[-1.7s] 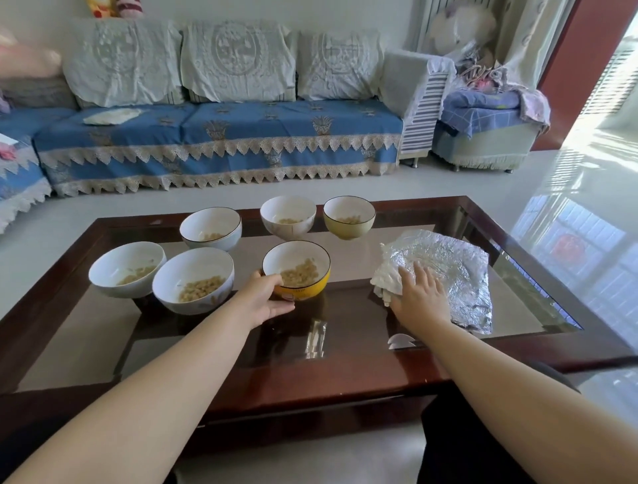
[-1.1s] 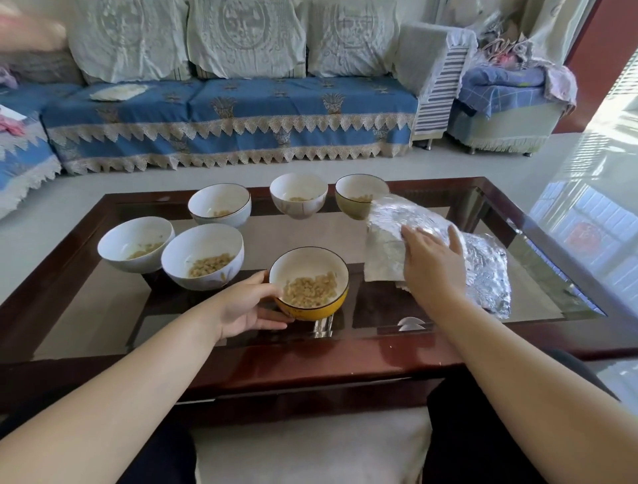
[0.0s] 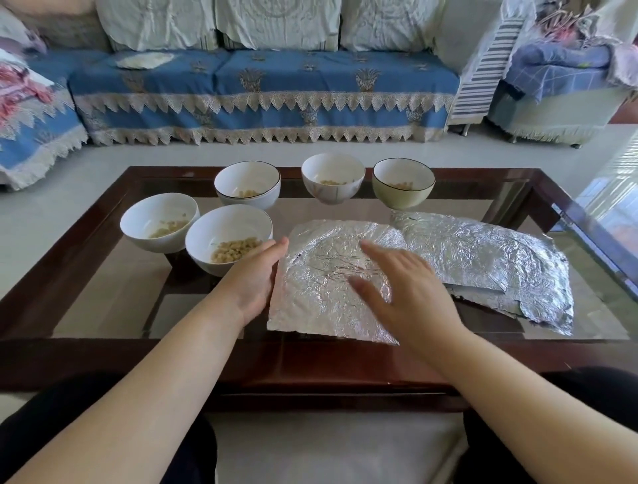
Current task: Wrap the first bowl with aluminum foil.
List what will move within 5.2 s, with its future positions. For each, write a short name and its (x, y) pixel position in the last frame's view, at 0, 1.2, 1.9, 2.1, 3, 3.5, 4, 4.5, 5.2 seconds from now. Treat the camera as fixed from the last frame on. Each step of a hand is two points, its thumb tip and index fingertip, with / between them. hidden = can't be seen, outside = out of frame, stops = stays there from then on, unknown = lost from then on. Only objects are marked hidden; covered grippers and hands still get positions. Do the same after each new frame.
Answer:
aluminum foil sheet: (337, 279) (349, 285) (348, 282) (351, 280) (350, 282) (351, 281) (344, 274) (356, 271) (360, 283)
left hand: (291, 240)/(303, 248) (290, 246)/(271, 220) (308, 255)/(288, 231) (305, 244)/(292, 231) (306, 266)/(286, 240) (305, 262)/(287, 232) (303, 251)/(287, 205) (358, 283)/(353, 243) (369, 320)/(359, 241)
right hand: (349, 275)/(359, 241) (392, 265)/(399, 274) (394, 262)/(401, 270) (395, 259)/(400, 269) (389, 264)/(393, 262) (394, 260)/(396, 231) (335, 299)/(351, 241) (342, 286)/(354, 229) (343, 241)/(352, 222)

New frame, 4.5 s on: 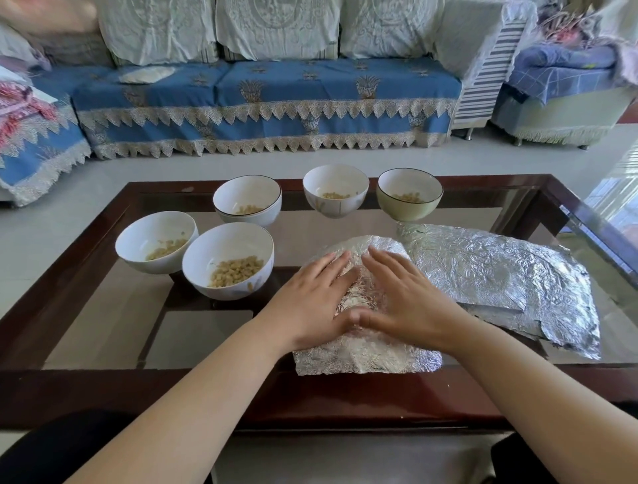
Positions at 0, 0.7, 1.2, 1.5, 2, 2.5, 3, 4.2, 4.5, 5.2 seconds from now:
aluminum foil sheet: (363, 299) (366, 313) (365, 307) (362, 308) (357, 302) (356, 307) (365, 308) stops
left hand: (365, 309)/(359, 263) (378, 351)/(365, 261) (375, 352)/(359, 267) (366, 359)/(362, 264) (360, 346)/(304, 253) (363, 357)/(302, 261) (370, 316)/(350, 252) (395, 335)/(366, 274) (392, 335)/(365, 273) (397, 338)/(365, 273)
right hand: (348, 315)/(359, 249) (348, 264)/(357, 240) (375, 371)/(372, 256) (371, 365)/(370, 256) (367, 360)/(383, 256) (368, 361)/(381, 258) (388, 332)/(403, 249) (388, 294)/(380, 278) (388, 290)/(385, 290) (389, 279)/(391, 301)

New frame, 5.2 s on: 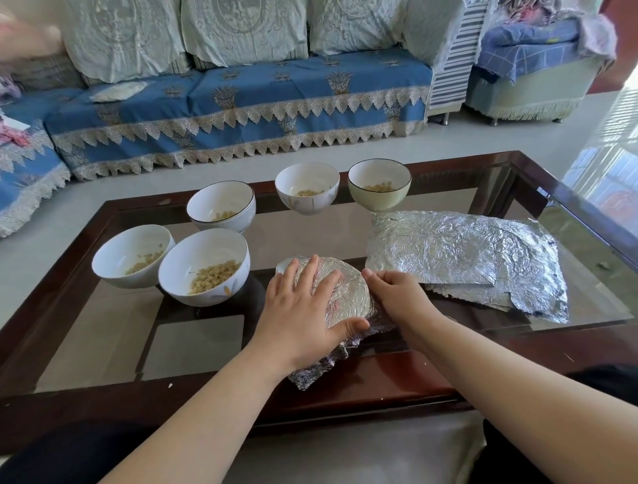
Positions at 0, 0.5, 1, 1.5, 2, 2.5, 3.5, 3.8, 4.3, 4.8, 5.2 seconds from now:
aluminum foil sheet: (339, 299) (338, 299) (337, 297) (331, 295) (328, 295) (329, 297) (329, 295) (329, 294) (328, 295) (322, 300) (323, 301)
left hand: (364, 322)/(337, 264) (366, 321)/(338, 264) (367, 315)/(333, 262) (358, 320)/(323, 261) (356, 330)/(320, 262) (354, 328)/(319, 262) (357, 325)/(319, 262) (356, 322)/(320, 261) (357, 319)/(319, 262) (345, 336)/(294, 266) (347, 340)/(292, 262)
right hand: (361, 268)/(365, 288) (359, 279)/(357, 284) (366, 276)/(357, 276) (353, 275)/(354, 277) (363, 287)/(354, 285) (362, 284)/(358, 288) (358, 280)/(354, 277) (366, 272)/(359, 267) (357, 280)/(348, 290) (349, 270)/(348, 277) (367, 290)/(352, 278)

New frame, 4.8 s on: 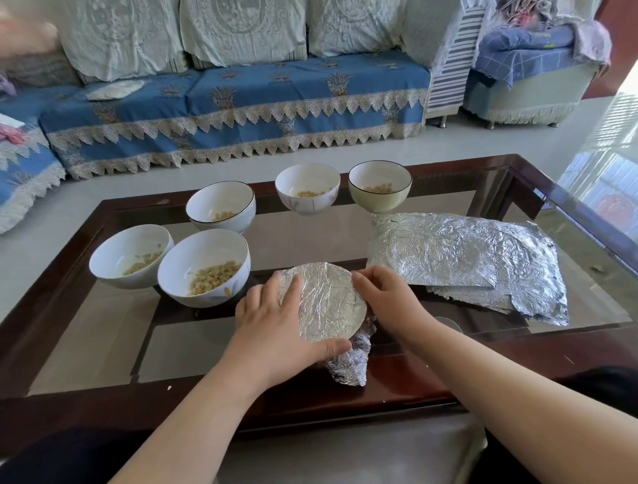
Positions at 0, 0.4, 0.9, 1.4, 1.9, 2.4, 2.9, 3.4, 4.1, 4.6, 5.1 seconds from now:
left hand: (347, 339)/(295, 267) (350, 343)/(293, 264) (348, 341)/(295, 264) (349, 339)/(296, 265) (353, 329)/(295, 261) (353, 324)/(299, 258) (343, 329)/(297, 256) stops
right hand: (351, 272)/(349, 279) (369, 292)/(353, 280) (365, 288)/(362, 301) (359, 292)/(354, 289) (371, 274)/(365, 297) (351, 281)/(356, 285) (351, 279)/(343, 284) (352, 283)/(348, 287) (358, 278)/(361, 293) (359, 276)/(367, 292) (359, 283)/(355, 282)

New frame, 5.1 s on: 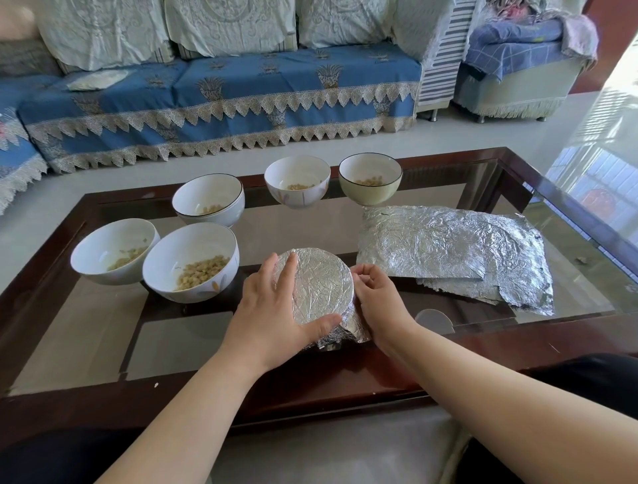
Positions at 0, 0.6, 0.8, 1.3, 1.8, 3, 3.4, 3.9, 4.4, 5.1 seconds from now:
right hand: (349, 275)/(346, 275) (359, 282)/(354, 279) (367, 287)/(346, 280) (348, 274)/(348, 279) (349, 265)/(353, 287) (351, 278)/(350, 285) (348, 284)/(345, 285) (354, 271)/(358, 306) (338, 273)/(348, 298) (353, 253)/(349, 282)

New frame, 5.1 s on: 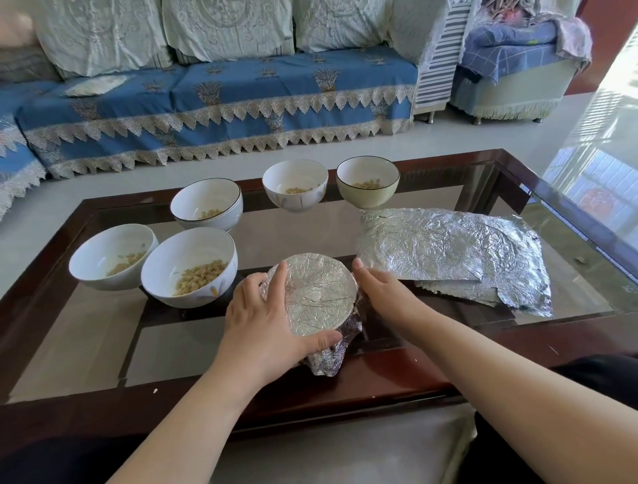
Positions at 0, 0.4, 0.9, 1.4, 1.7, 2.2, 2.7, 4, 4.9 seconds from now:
left hand: (338, 332)/(277, 255) (337, 334)/(277, 256) (334, 332)/(278, 255) (335, 333)/(283, 258) (336, 332)/(284, 256) (341, 329)/(281, 258) (334, 330)/(295, 252) stops
right hand: (350, 256)/(347, 285) (349, 281)/(351, 278) (354, 281)/(358, 300) (355, 279)/(355, 295) (354, 292)/(353, 282) (348, 268)/(349, 276) (348, 272)/(348, 282) (345, 292)/(342, 286) (349, 289)/(343, 298)

